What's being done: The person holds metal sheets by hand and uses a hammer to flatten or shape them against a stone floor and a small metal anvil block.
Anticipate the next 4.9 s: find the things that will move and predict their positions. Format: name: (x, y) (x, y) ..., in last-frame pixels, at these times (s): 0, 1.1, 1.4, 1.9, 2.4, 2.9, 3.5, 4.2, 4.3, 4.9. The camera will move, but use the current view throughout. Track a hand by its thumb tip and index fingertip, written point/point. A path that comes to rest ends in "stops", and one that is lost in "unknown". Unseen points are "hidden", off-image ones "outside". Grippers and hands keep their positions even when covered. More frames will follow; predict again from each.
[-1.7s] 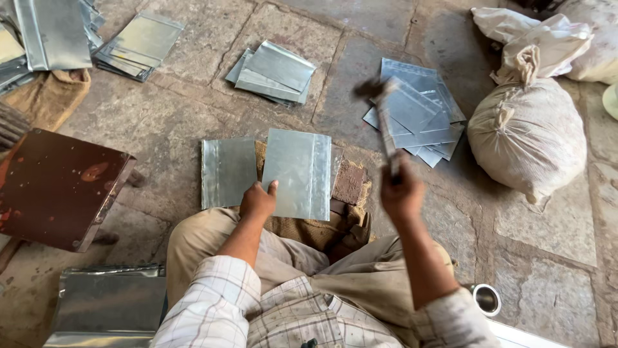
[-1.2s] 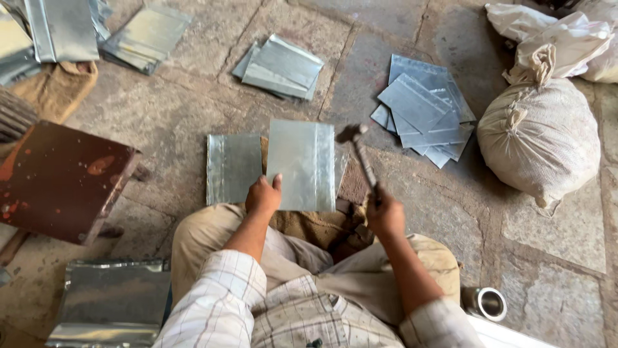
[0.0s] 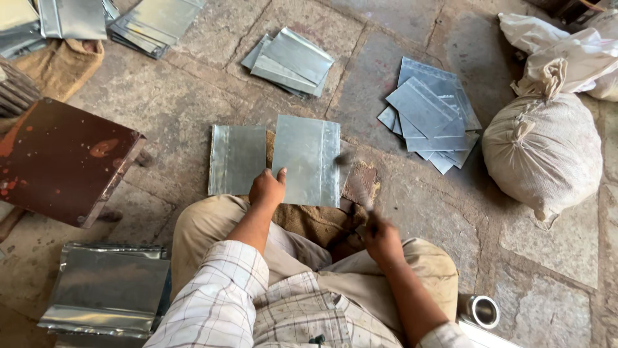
metal hammer: (357, 186) (432, 155) (354, 183) (355, 194) (364, 204) (368, 200) (369, 204) stops
thin galvanized metal sheet: (307, 160) (298, 151) (296, 152) (295, 149) (294, 148) (443, 126) stops
left hand: (284, 168)/(270, 174) (276, 162)/(266, 172) (273, 161)/(265, 174) (271, 162)/(263, 171) (269, 160)/(276, 166) (340, 157)/(336, 154) (237, 172)/(229, 177) (265, 192)/(263, 187) (265, 192)/(262, 187) (260, 186)/(263, 164)
right hand: (370, 214)/(372, 204) (407, 203)/(415, 191) (367, 222)/(373, 205) (366, 232)/(371, 221) (360, 229)/(362, 224) (356, 232)/(360, 229) (358, 237)/(364, 237) stops

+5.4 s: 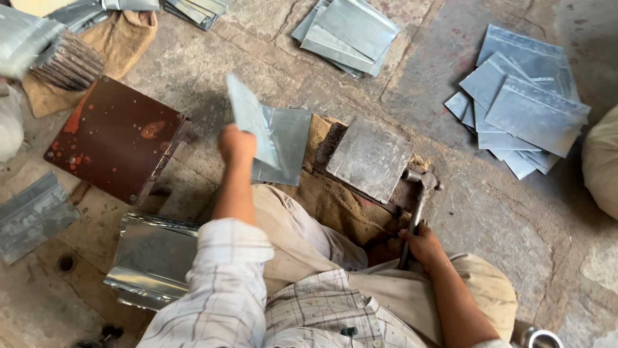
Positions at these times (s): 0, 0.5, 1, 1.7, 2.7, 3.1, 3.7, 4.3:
metal hammer: (419, 205) (418, 220) (450, 298) (450, 298) (426, 250) outside outside outside
thin galvanized metal sheet: (253, 121) (304, 130) (344, 97) (362, 153) (334, 146) (327, 135) stops
left hand: (243, 136)/(241, 133) (267, 151)/(272, 138) (297, 131)/(305, 115) (313, 153)/(304, 165) (324, 158)/(311, 152) (322, 148)/(309, 144) stops
right hand: (402, 231)/(406, 232) (413, 231)/(420, 218) outside (483, 232)/(488, 219) (423, 242)/(425, 241) (557, 274)/(565, 278) (549, 242)/(538, 246) (538, 228)/(533, 237)

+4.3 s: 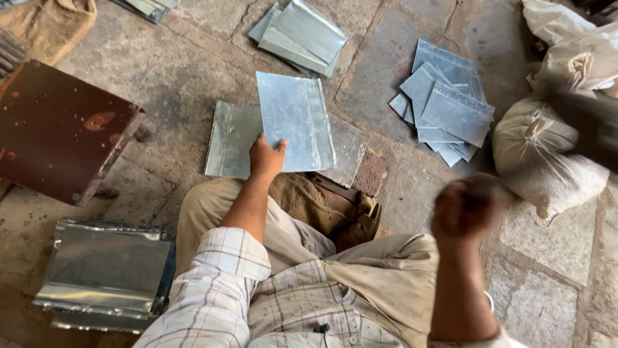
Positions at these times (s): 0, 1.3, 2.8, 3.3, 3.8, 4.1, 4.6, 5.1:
metal hammer: (546, 166) (466, 150) (554, 263) (522, 158) (389, 173) (557, 204) (409, 159) (364, 182)
thin galvanized metal sheet: (295, 122) (300, 124) (304, 128) (306, 125) (302, 125) (311, 136) stops
left hand: (285, 142)/(270, 139) (289, 145)/(274, 141) (290, 145)/(272, 140) (291, 147)/(275, 137) (290, 145)/(275, 136) (296, 150)/(276, 141) stops
right hand: (465, 188)/(462, 195) (433, 192)/(434, 196) (479, 221)/(481, 219) (469, 199)/(467, 203) (382, 216)/(384, 214) (515, 225)/(492, 201) (414, 208)/(408, 208) (380, 215)/(377, 222)

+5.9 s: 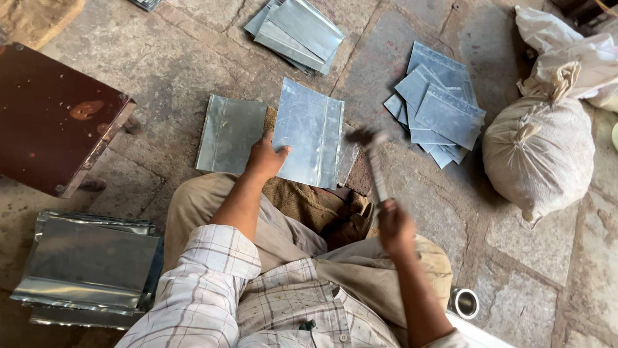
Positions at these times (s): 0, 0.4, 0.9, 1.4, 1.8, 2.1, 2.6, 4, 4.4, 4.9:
metal hammer: (375, 168) (466, 225) (552, 200) (436, 171) (538, 229) (392, 155) (353, 178) (352, 173) (533, 180) (477, 125)
left hand: (289, 147)/(269, 129) (290, 147)/(273, 132) (287, 144)/(271, 129) (286, 146)/(273, 132) (289, 147)/(270, 131) (288, 147)/(273, 134) (288, 149)/(274, 136) (283, 151)/(268, 140) stops
right hand: (388, 206)/(381, 212) (410, 222)/(402, 220) (483, 219)/(457, 211) (421, 209)/(415, 212) (448, 208)/(433, 199) (397, 177)/(388, 187) (371, 186)/(368, 193) (364, 182)/(360, 187) (475, 190)/(465, 171) (460, 158)/(439, 171)

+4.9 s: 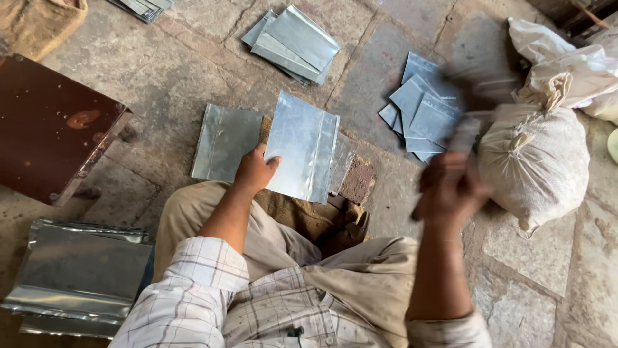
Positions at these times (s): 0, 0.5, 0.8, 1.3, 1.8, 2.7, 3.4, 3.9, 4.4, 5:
metal hammer: (465, 130) (364, 172) (511, 146) (419, 146) (355, 180) (446, 129) (481, 125) (359, 168) (409, 179) (484, 191)
thin galvanized metal sheet: (301, 148) (296, 151) (300, 161) (297, 162) (298, 160) (296, 159) (298, 161) stops
right hand: (449, 164)/(430, 177) (365, 184)/(360, 192) (474, 174)/(452, 165) (411, 173)/(404, 170) (365, 187)/(362, 191) (436, 159)/(418, 165) (460, 163)/(444, 167) (362, 183)/(360, 185) (393, 193)/(388, 200) (451, 196)/(436, 189)

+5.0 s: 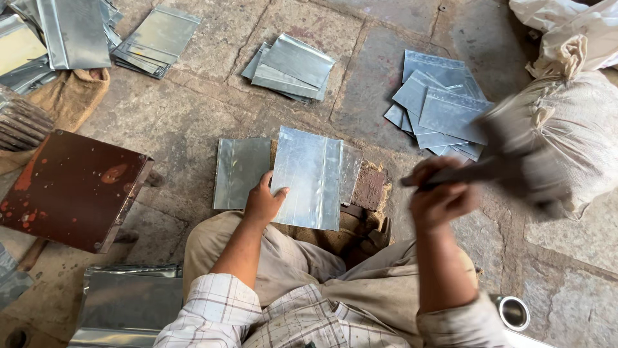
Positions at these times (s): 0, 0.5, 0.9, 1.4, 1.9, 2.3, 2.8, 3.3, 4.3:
metal hammer: (478, 171) (437, 98) (360, 172) (419, 164) (479, 112) (378, 159) (395, 156) (503, 108) (358, 163)
left hand: (287, 188)/(270, 171) (287, 193)/(269, 174) (288, 196)/(269, 177) (288, 195)/(268, 176) (289, 194)/(270, 174) (288, 197)/(267, 177) (287, 197)/(267, 178) (288, 196)/(268, 177) (283, 200)/(266, 181)
right hand: (445, 182)/(431, 177) (433, 140)/(423, 132) (368, 185)/(369, 185) (406, 184)/(394, 174) (454, 150)/(438, 137) (377, 172)/(377, 178) (399, 175)/(392, 185) (464, 151)/(451, 128) (362, 175)/(364, 175)

